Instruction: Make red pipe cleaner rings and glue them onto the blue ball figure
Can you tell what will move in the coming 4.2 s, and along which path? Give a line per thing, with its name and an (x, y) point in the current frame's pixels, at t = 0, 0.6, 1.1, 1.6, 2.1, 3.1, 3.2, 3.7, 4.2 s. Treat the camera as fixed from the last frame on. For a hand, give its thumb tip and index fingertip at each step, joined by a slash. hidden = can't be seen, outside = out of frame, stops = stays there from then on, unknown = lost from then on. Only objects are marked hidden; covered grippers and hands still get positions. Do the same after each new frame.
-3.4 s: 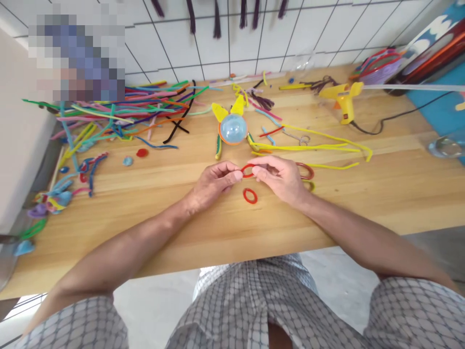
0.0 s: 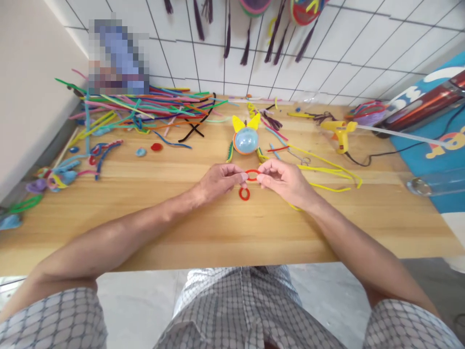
left hand: (251, 176)/(245, 182) (251, 178)/(245, 188) (251, 175)/(243, 185) (248, 173)/(243, 183) (251, 175)/(242, 184) (227, 167)/(230, 169) (227, 165)/(230, 168) (238, 174)/(233, 178) (242, 188)/(243, 192)
right hand: (254, 177)/(258, 177) (251, 178)/(253, 175) (250, 180)/(247, 174) (252, 177)/(248, 171) (253, 176)/(249, 170) (269, 164)/(263, 166) (270, 165)/(263, 165) (262, 170)/(259, 170) (258, 175)/(256, 176)

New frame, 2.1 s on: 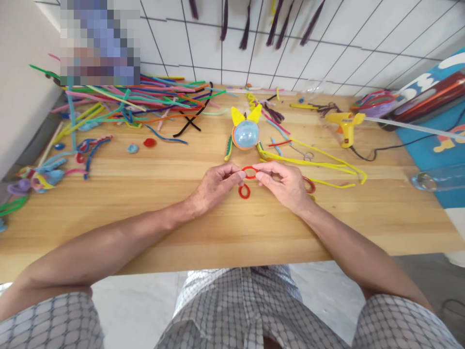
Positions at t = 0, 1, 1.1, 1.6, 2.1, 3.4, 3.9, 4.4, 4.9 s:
red pipe cleaner ring: (244, 191) (244, 191) (244, 191) (244, 191) (245, 187) (243, 178) (241, 182) (242, 182) (247, 173)
red pipe cleaner ring: (249, 173) (248, 172) (248, 172) (248, 172) (248, 172) (246, 175) (242, 180) (244, 180) (249, 173)
left hand: (251, 172)/(242, 182) (225, 164)/(229, 166) (225, 162)/(229, 165) (238, 172)/(232, 175) (242, 186)/(243, 190) (239, 185)/(241, 180) (239, 186)/(239, 178) (238, 185)/(239, 181) (245, 181)/(244, 178)
right hand: (253, 174)/(249, 167) (271, 161)/(264, 162) (272, 161)/(265, 161) (264, 166)/(260, 167) (259, 173)/(256, 174) (251, 171)/(248, 172) (246, 175)/(246, 178) (244, 179)/(241, 180) (253, 170)/(245, 170)

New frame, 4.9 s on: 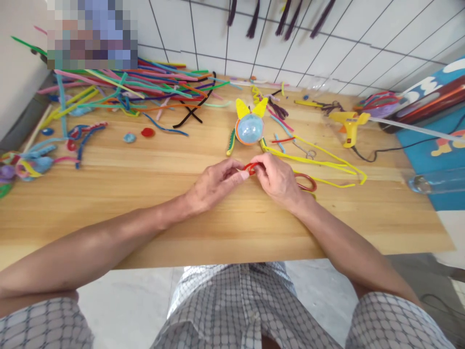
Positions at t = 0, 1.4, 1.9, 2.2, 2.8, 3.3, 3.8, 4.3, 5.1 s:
right hand: (256, 166)/(247, 166) (258, 167)/(254, 159) (255, 171)/(253, 163) (255, 171)/(254, 163) (255, 170)/(255, 164) (255, 171)/(254, 164) (256, 171)/(250, 161) (254, 172)/(246, 162) (254, 171)/(251, 170)

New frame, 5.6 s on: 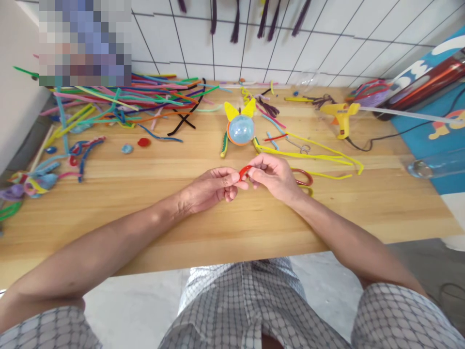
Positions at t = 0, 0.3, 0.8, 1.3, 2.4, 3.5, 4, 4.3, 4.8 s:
red pipe cleaner ring: (246, 173) (245, 172) (245, 170) (242, 170) (242, 177) (243, 126) (241, 131) (242, 132) (241, 135)
red pipe cleaner ring: (246, 173) (245, 172) (245, 170) (241, 169) (235, 161) stops
left hand: (242, 177)/(238, 182) (241, 176)/(240, 180) (242, 174)/(242, 177) (243, 169)/(235, 175) (242, 174)/(240, 183) (246, 143)/(239, 127) (243, 137)/(239, 130) (241, 134)/(239, 129) (241, 135)/(240, 125)
right hand: (242, 171)/(247, 173) (243, 170)/(247, 173) (244, 167)/(249, 171) (248, 165)/(248, 170) (240, 180)/(238, 177) (248, 124)/(243, 124) (246, 132)/(242, 130) (247, 128)/(247, 125) (245, 130)/(253, 123)

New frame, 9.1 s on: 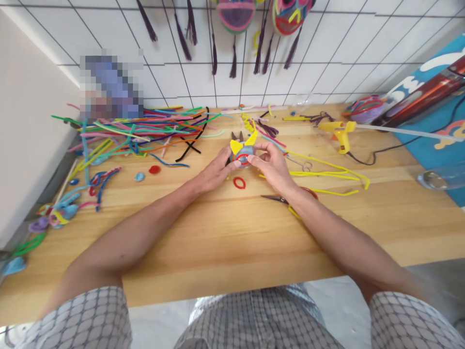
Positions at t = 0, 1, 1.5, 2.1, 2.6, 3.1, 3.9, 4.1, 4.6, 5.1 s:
yellow hot glue gun: (339, 132) (339, 132) (340, 130) (317, 123) (293, 145) (286, 153) (282, 153) stops
left hand: (243, 163)/(244, 153) (241, 161)/(239, 158) (243, 161)/(238, 161) (243, 159)/(237, 162) (241, 159)/(240, 160) (241, 159)/(239, 160) (240, 160)/(236, 162) (240, 160)/(238, 160) stops
right hand: (244, 155)/(252, 149) (318, 152)/(321, 148) (332, 137)/(336, 140) (294, 138)/(306, 138) (283, 153)/(287, 155) (283, 159)/(285, 154) (282, 160)/(280, 155) (282, 160)/(281, 159) stops

